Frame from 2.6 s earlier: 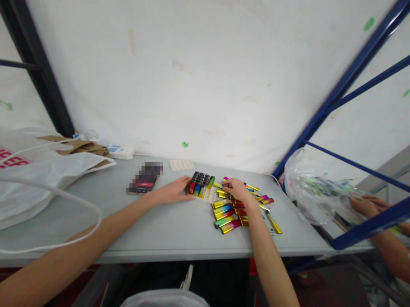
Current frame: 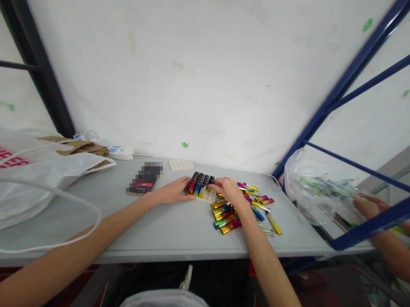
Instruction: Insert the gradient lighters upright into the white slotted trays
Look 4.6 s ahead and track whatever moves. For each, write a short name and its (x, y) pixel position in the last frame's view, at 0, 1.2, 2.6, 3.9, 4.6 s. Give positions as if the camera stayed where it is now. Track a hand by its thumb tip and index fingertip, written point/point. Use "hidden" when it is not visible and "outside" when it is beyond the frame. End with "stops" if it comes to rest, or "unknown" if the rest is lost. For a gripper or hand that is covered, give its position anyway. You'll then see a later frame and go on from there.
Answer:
silver-gold gradient lighter: hidden (218, 198) hidden (210, 188) (209, 189)
right hand: (208, 186)/(215, 191) (226, 203)/(224, 201) unknown

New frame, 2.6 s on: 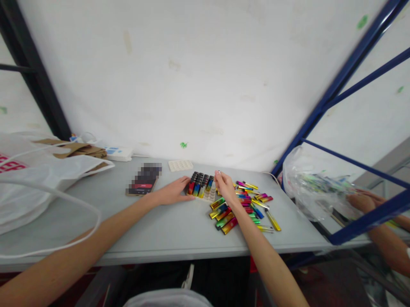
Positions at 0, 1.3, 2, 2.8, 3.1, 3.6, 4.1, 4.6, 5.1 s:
green-gold gradient lighter: hidden hidden (218, 202) (225, 178) (221, 177) (224, 182) (217, 188) (209, 190) (209, 190)

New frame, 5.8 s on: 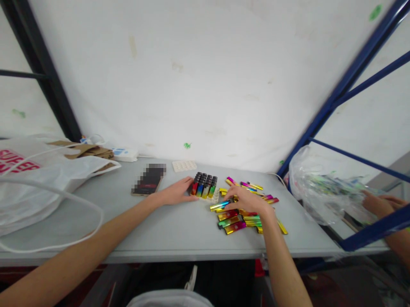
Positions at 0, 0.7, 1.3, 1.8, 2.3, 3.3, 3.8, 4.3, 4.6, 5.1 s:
blue-gold gradient lighter: (220, 206) (236, 176) (229, 177) (223, 178) (212, 192) stops
silver-gold gradient lighter: hidden hidden hidden hidden hidden (227, 191) (227, 191) (228, 190) (231, 176) (230, 173)
right hand: (225, 208)/(223, 205) (234, 171)/(232, 170) unknown

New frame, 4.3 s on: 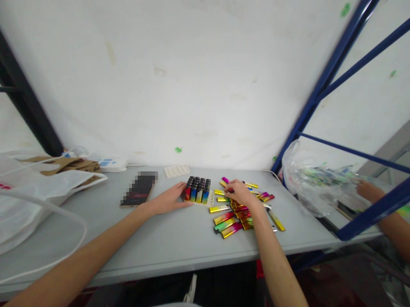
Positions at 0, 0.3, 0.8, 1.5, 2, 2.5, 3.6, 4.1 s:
silver-gold gradient lighter: (223, 193) (224, 178) (222, 176) (221, 177) (214, 186) (213, 187) stops
right hand: (226, 194)/(225, 193) (226, 180)/(225, 179) (219, 173)/(216, 177) (216, 175)/(217, 183) (213, 184)/(215, 190) (214, 189)/(214, 192) (225, 178)/(231, 184) (218, 175)/(221, 184)

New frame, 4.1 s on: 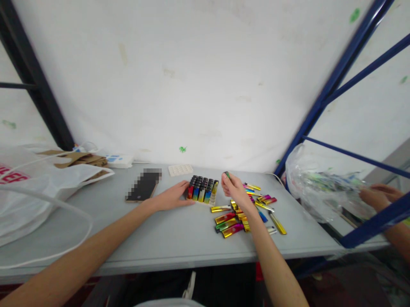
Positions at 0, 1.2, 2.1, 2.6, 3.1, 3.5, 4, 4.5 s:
green-gold gradient lighter: (228, 177) (216, 189) (215, 188) (215, 188) (215, 188) (215, 188) hidden hidden
silver-gold gradient lighter: (220, 209) (220, 209) (216, 199) (224, 186) (221, 188) (218, 190) (215, 192) (213, 195)
right hand: (221, 174)/(224, 184) (215, 186)/(221, 194) (215, 204)/(214, 203) (221, 177)/(221, 186) unknown

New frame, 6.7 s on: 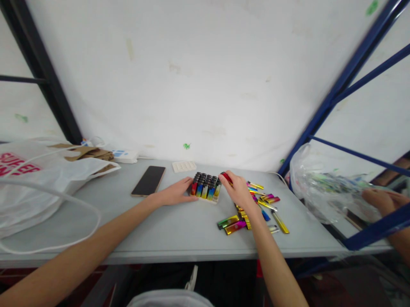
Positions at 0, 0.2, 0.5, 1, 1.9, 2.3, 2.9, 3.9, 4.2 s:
red-gold gradient lighter: (227, 178) (224, 182) (218, 191) stops
green-gold gradient lighter: (227, 222) (227, 222) (227, 222) (227, 222) (221, 190) (223, 185) (225, 179) (216, 213) (214, 217)
right hand: (219, 177)/(222, 184) (218, 181)/(223, 189) (215, 189)/(219, 192) (218, 195)/(224, 200) (216, 193)/(216, 191) unknown

